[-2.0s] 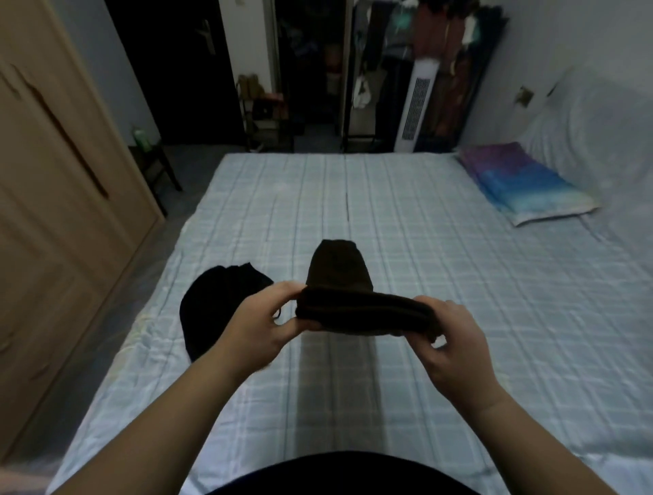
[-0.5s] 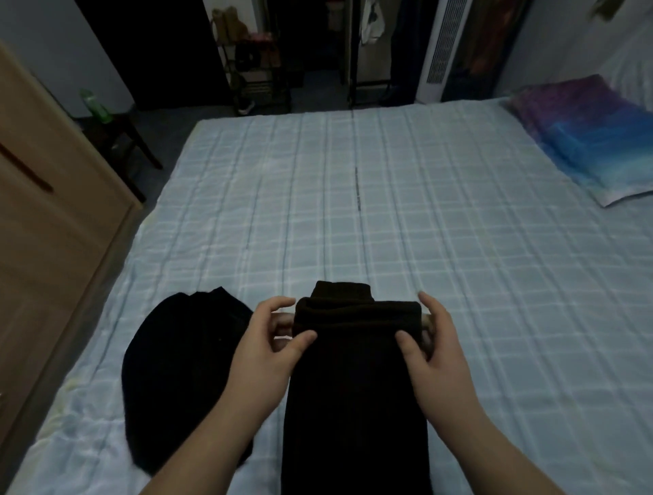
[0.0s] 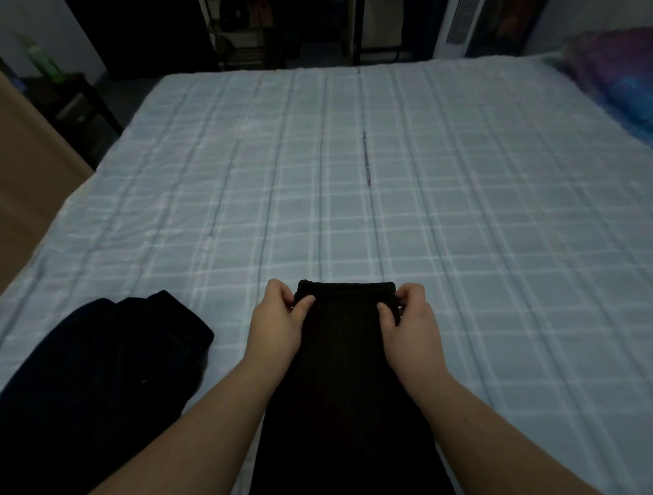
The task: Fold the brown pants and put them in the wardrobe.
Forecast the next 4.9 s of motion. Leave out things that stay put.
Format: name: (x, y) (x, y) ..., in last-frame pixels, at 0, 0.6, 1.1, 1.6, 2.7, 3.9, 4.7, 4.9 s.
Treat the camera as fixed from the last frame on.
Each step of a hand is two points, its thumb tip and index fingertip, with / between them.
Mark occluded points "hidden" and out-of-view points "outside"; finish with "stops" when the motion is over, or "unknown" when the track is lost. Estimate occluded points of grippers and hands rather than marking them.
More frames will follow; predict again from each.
brown pants: (347, 393) (348, 463) (345, 484) outside hidden outside outside outside
left hand: (309, 294)/(291, 303) outside/(354, 446) outside/(334, 488) outside unknown
right hand: (382, 303)/(395, 296) (395, 478)/(397, 412) outside outside unknown

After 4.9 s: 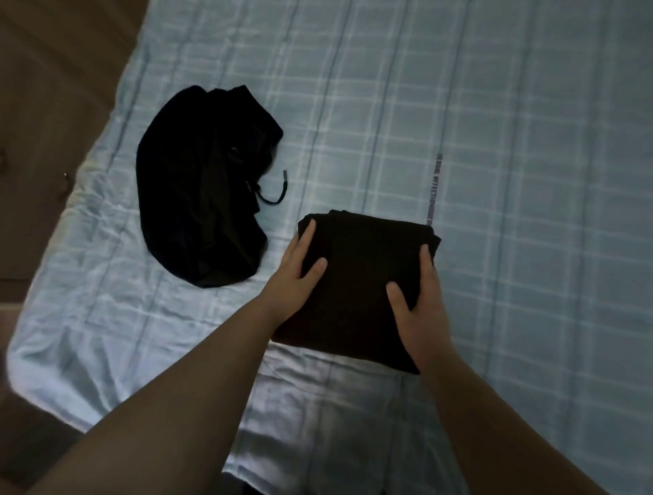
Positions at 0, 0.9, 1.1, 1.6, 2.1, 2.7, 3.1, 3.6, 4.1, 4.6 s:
brown pants: (357, 291) hidden hidden hidden hidden hidden outside outside outside outside

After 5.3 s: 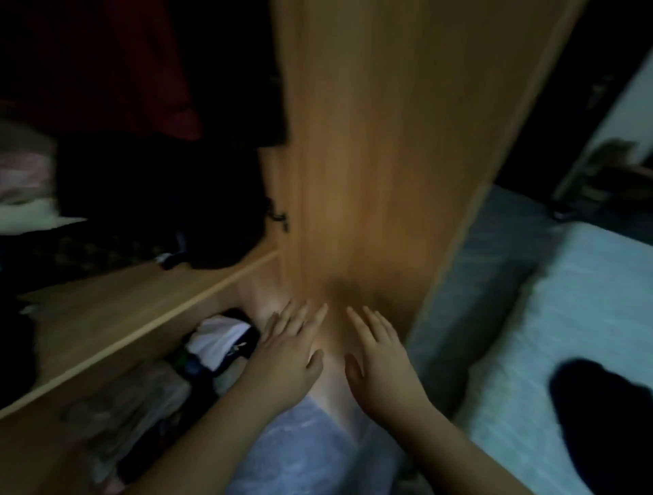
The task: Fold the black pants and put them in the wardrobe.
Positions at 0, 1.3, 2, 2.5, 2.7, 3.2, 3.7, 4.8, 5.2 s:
black drawstring pants: (607, 424) (607, 424) (618, 434) (635, 439) (626, 440) (639, 444) outside outside outside
left hand: (323, 346)/(326, 299) outside outside outside outside outside outside outside outside
right hand: (349, 354)/(351, 308) outside outside outside outside outside outside outside outside

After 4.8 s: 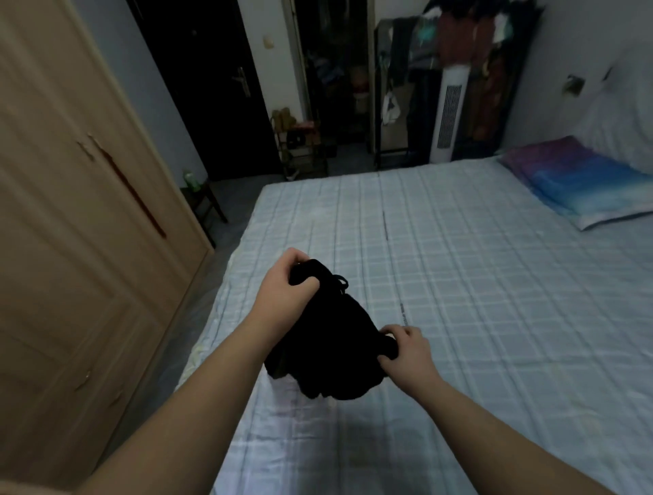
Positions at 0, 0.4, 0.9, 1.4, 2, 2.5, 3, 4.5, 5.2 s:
black drawstring pants: (326, 339) (238, 329) (230, 281) (261, 218) (322, 187) (319, 185) (314, 223) (312, 277) (283, 276)
left hand: (316, 281)/(312, 275) (169, 248)/(177, 231) (72, 213)/(99, 206) (119, 92)/(100, 70) (153, 55)/(158, 45) (161, 55)/(172, 59) (199, 124)/(207, 127) (313, 221)/(302, 190) (264, 218)/(268, 198)
right hand: (380, 362)/(379, 337) (293, 337)/(281, 334) (316, 164)/(296, 159) (360, 62)/(361, 67) (420, 6)/outside (433, 27)/(426, 5) (411, 122)/(398, 125) (323, 241)/(298, 209) (330, 211)/(292, 190)

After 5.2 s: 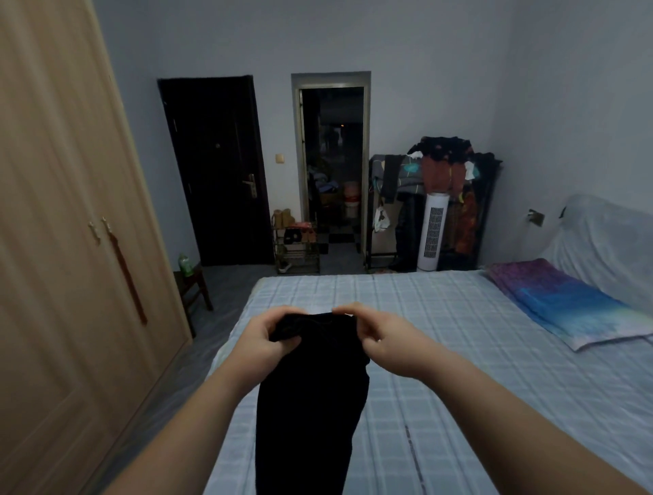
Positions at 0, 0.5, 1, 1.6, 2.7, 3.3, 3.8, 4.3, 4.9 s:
black drawstring pants: (309, 403) (311, 400) (307, 407) (306, 401) (310, 392) (318, 391) (316, 389) (331, 385) (342, 369)
left hand: (299, 338)/(308, 319) (294, 335)/(301, 314) (281, 338)/(288, 320) (285, 324)/(295, 308) (296, 301)/(302, 291) (303, 304)/(310, 295) (305, 309)/(313, 299) (308, 293)/(309, 289) (319, 248)/(328, 237)
right hand: (368, 337)/(332, 313) (352, 352)/(333, 332) (359, 385)/(355, 364) (344, 380)/(349, 354) (364, 353)/(373, 350) (382, 342)/(381, 337) (369, 347)/(363, 345) (387, 333)/(395, 326) (401, 281)/(408, 270)

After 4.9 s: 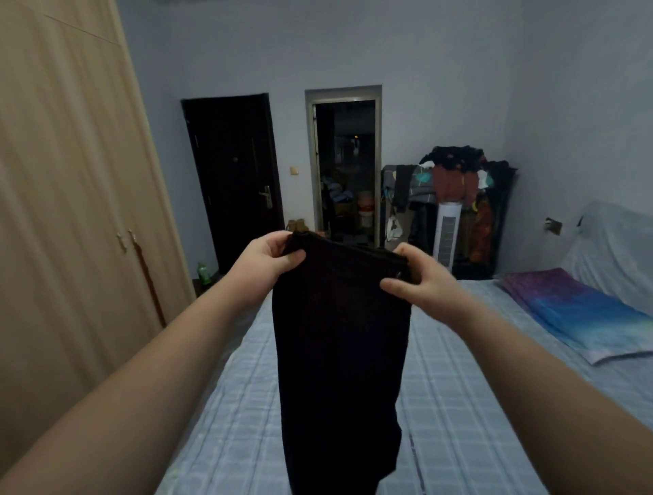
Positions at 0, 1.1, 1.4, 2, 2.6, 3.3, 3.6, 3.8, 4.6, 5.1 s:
black drawstring pants: (340, 373) (312, 355) (296, 363) (338, 428) (341, 475) outside outside outside outside outside
left hand: (305, 256)/(313, 246) (132, 127)/(142, 73) unknown
right hand: (378, 286)/(385, 276) (346, 161)/(354, 103) unknown

